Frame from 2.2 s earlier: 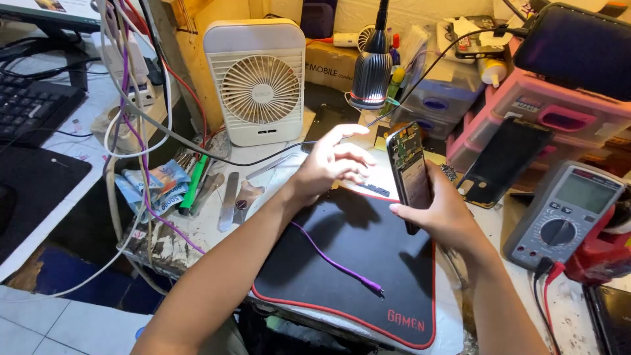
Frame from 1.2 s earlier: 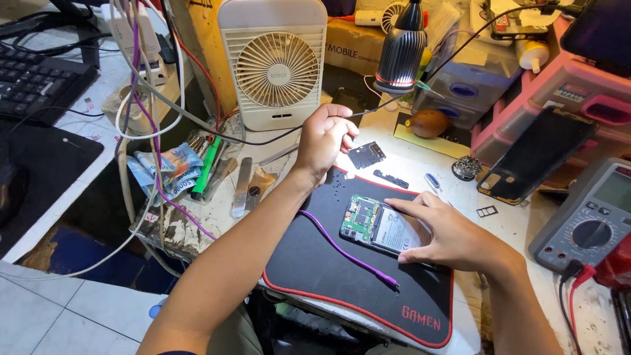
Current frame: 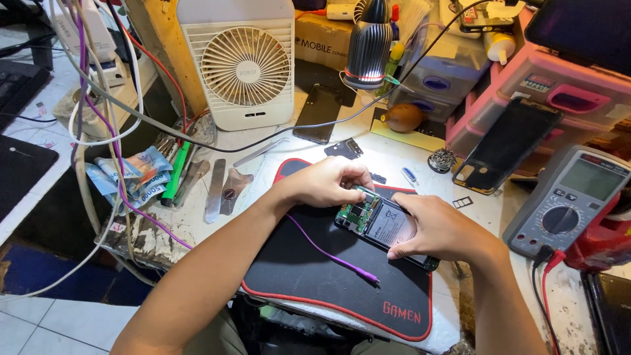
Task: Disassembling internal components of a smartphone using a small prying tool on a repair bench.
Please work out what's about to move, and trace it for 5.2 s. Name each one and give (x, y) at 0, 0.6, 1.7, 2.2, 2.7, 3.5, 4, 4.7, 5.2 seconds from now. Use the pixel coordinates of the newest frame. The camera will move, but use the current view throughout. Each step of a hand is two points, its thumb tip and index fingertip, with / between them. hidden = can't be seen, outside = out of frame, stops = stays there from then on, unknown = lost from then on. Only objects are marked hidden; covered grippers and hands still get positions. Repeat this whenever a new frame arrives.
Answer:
opened smartphone with exposed battery: (385, 227) (381, 224) (379, 226) (372, 228) (384, 226) (381, 225) (379, 228) (372, 223) (370, 223)
left hand: (364, 197)/(369, 193) (344, 138)/(353, 131) (306, 114)/(310, 106) (305, 114)/(311, 109) (307, 115)/(313, 109) (311, 116)/(316, 113) (313, 119)/(319, 116) (315, 120)/(323, 117) (317, 121)/(325, 117)
right hand: (378, 255)/(384, 206) (380, 255)/(385, 197) (377, 257)/(379, 197) (375, 257)/(374, 197) (386, 256)/(382, 190) (382, 258)/(381, 192) (380, 256)/(376, 198) (363, 250)/(364, 232) (360, 240)/(366, 235)

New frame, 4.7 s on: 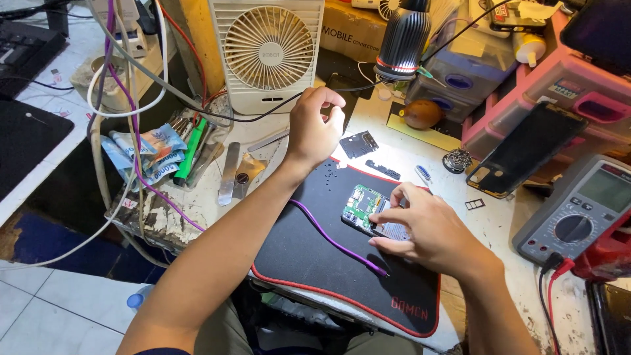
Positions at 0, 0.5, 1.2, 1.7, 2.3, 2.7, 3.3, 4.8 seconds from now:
slim silver precision screwdriver: hidden hidden hidden hidden (465, 245) (465, 245) (472, 219) (439, 185)
left hand: (335, 109)/(342, 106) (337, 109)/(345, 106) (337, 110)/(344, 108) (337, 108)/(345, 107) (338, 112)/(347, 110) (334, 112)/(344, 110) (336, 113)/(343, 112) (339, 120)/(346, 121)
right hand: (374, 244)/(375, 226) (373, 233)/(377, 228) (374, 232)/(373, 227) (398, 210)/(378, 202) (422, 190)/(407, 182) (457, 217)/(459, 225) (468, 222)/(467, 224) (456, 186)/(439, 180)

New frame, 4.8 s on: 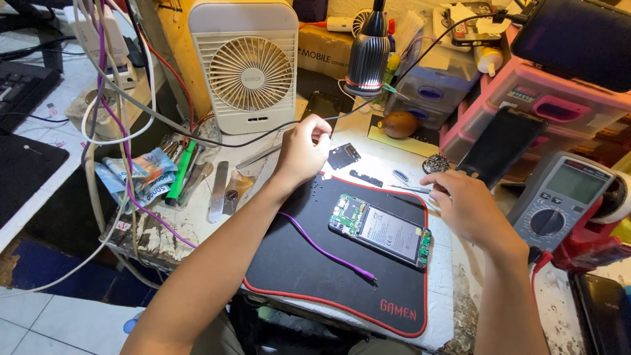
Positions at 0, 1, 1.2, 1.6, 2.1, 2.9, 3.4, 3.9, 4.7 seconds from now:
opened smartphone with exposed battery: (381, 231) (381, 231) (381, 231) (381, 231) (381, 231) (381, 231) (381, 231) (382, 227) (392, 217)
black plastic motherboard cover: (343, 156) (343, 156) (344, 154) (342, 142) (379, 163) (378, 183) (376, 190) (363, 194) (370, 198)
slim silver precision screwdriver: (418, 190) (444, 228) hidden hidden hidden hidden hidden hidden hidden
left hand: (323, 136)/(329, 136) (336, 170)/(337, 150) (334, 166)/(334, 147) (326, 139)/(333, 138) (357, 160)/(362, 153) (365, 174)/(376, 179) (370, 198)/(378, 183) (354, 208)/(375, 183) (357, 213)/(377, 199)
right hand: (436, 191)/(421, 186) (446, 221)/(440, 221) (443, 222)/(441, 222) (439, 213)/(436, 204) (405, 177)/(402, 172) (392, 195)/(393, 184) (389, 196)/(390, 189) (373, 251)/(386, 195) (386, 239)/(396, 190)

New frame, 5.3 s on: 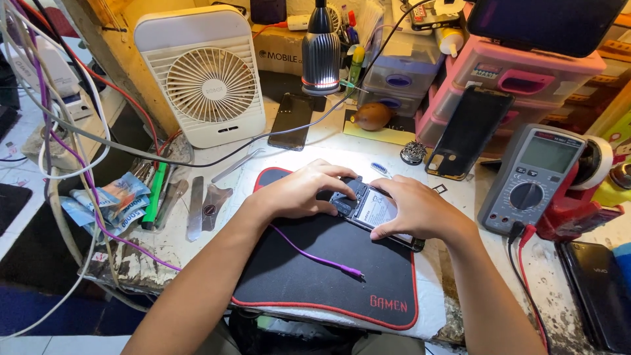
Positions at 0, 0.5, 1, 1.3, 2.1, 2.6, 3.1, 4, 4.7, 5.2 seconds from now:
opened smartphone with exposed battery: (376, 213) (377, 213) (376, 208) (371, 195) (369, 188) (369, 191) (361, 208) (363, 205) (356, 219) (358, 222)
black plastic motherboard cover: (347, 197) (348, 196) (349, 192) (349, 177) (355, 163) (357, 167) (351, 167) (356, 168) (356, 178) (351, 180)
left hand: (338, 213)/(355, 199) (341, 216)/(357, 200) (345, 199)/(349, 159) (341, 188)/(345, 150) (346, 166)/(355, 157) (344, 167)/(354, 159) (340, 160)/(350, 158) (342, 165)/(354, 166) (341, 172)/(353, 179) (341, 172)/(351, 180)
right hand: (366, 237)/(372, 184) (365, 238)/(373, 187) (365, 232)/(374, 186) (361, 216)/(369, 167) (372, 163)/(362, 167) (374, 165)/(364, 176) (392, 152)/(365, 189) (366, 159)/(365, 200) (381, 152)/(362, 188) (371, 165)/(360, 192)

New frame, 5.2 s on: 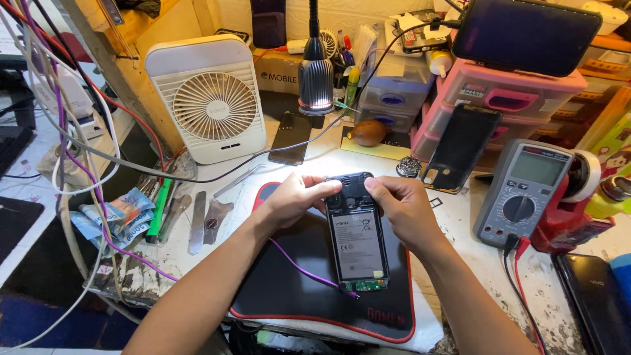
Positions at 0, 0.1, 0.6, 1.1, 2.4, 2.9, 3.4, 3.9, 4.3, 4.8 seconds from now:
opened smartphone with exposed battery: (356, 233) (358, 243) (357, 203) (361, 211) (359, 233) (367, 238) stops
black plastic motherboard cover: (349, 192) (344, 203) (338, 182) (339, 198) (332, 227) stops
left hand: (340, 185)/(349, 193) (345, 192)/(351, 199) (339, 173)/(344, 176) (322, 155)/(329, 182) (336, 229)/(338, 206) (335, 209)/(334, 196) (287, 154)/(303, 147) (290, 160)/(302, 143) (248, 171)/(257, 168) (247, 166)/(255, 164)
right hand: (368, 178)/(357, 204) (360, 186)/(352, 210) (345, 220)/(362, 169) (352, 237)/(358, 183) (349, 256)/(345, 206) (405, 185)/(405, 183) (406, 184)/(405, 183) (389, 187)/(391, 197) (390, 187)/(390, 194) (400, 182)/(397, 191)

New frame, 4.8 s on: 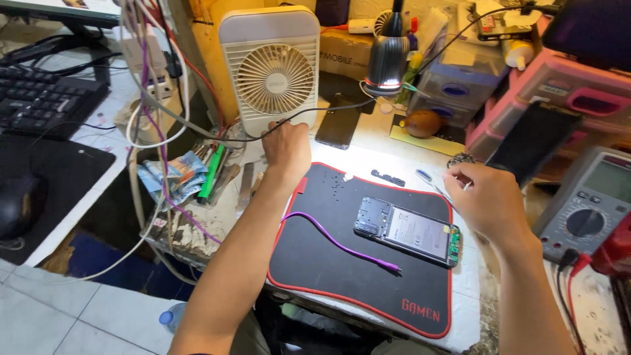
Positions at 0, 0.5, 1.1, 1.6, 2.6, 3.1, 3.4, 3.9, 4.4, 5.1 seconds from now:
slim silver precision screwdriver: (468, 220) (468, 220) (451, 214) (460, 181) (401, 179) (363, 188) (363, 189) (397, 176) (415, 169) (414, 170)
left hand: (292, 143)/(299, 141) (291, 145)/(297, 146) (294, 147)/(298, 145) (301, 140)/(305, 136) (326, 133)/(324, 129) (324, 134)/(325, 130) (324, 135)/(325, 131) (342, 139)/(341, 140) (373, 180)/(373, 175) (373, 174)/(373, 175)
right hand: (450, 176)/(444, 185) (482, 186)/(476, 180) (460, 217)/(458, 222) (459, 177)/(451, 177) (383, 185)/(407, 159) (354, 197)/(367, 176) (354, 197)/(367, 176) (382, 182)/(406, 163) (403, 176)/(434, 157) (399, 177)/(428, 155)

